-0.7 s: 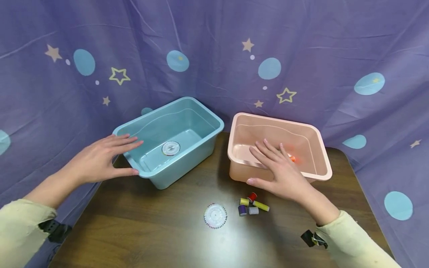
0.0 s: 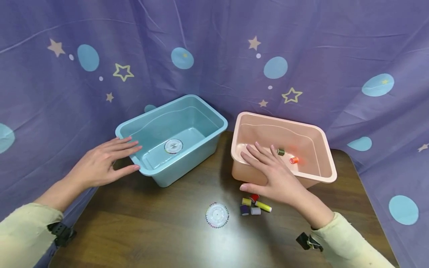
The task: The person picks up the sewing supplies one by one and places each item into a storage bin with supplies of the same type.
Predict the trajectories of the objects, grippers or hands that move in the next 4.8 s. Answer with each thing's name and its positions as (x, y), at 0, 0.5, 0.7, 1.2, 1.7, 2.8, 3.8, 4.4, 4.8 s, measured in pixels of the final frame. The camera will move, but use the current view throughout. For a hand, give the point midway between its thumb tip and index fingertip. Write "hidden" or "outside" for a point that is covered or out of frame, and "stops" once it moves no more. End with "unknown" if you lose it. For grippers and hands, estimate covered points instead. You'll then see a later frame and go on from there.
right hand: (236, 170) (228, 175) (225, 179) (215, 193) unknown

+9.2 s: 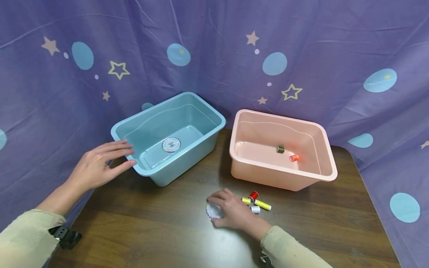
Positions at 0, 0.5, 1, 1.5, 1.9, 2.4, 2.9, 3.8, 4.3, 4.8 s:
round white pin wheel with colored pinheads: (217, 209) (217, 208) (216, 203) (215, 197) (214, 189) (212, 179) (213, 166) (204, 139) (191, 129) (183, 124)
right hand: (204, 209) (205, 208) (204, 202) (203, 197) (202, 191) (201, 182) (201, 169) (192, 141) (180, 131) (172, 128)

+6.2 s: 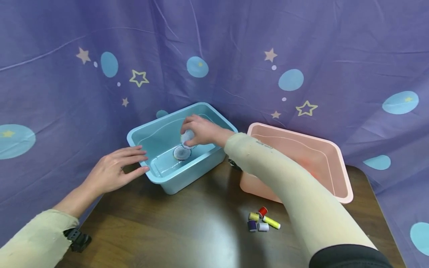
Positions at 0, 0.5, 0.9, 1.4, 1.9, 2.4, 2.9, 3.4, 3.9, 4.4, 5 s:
round white pin wheel with colored pinheads: (188, 138) (190, 145) (192, 150) (194, 157) stops
left hand: (143, 165) (143, 165) (143, 165) (144, 163) (157, 157) (183, 156) (207, 158) (223, 167) (237, 180) (242, 193) (246, 205)
right hand: (179, 140) (178, 142) (182, 141) (193, 147) (213, 154) (239, 159) (269, 166) (299, 176) (318, 184) (327, 190) (327, 192)

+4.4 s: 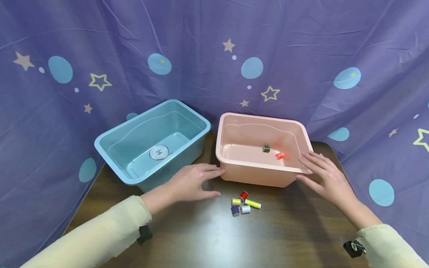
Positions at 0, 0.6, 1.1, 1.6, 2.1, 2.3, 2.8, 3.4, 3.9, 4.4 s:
left hand: (217, 183) (224, 195) (226, 195) (228, 195) (228, 196) (228, 196) (228, 196) (229, 197) stops

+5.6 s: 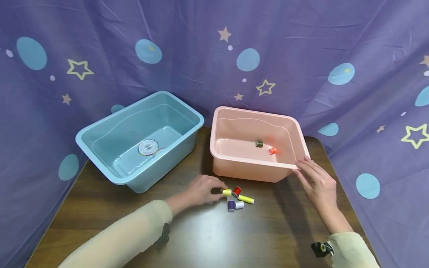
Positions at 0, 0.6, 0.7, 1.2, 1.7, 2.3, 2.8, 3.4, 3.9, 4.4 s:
short yellow thread spool: (227, 192) (222, 185) (223, 184) (227, 178) (232, 165) (240, 146) (245, 135) (248, 132) (247, 136) (247, 136)
left hand: (221, 193) (215, 184) (216, 183) (220, 177) (224, 164) (232, 146) (237, 134) (239, 132) (238, 134) (239, 135)

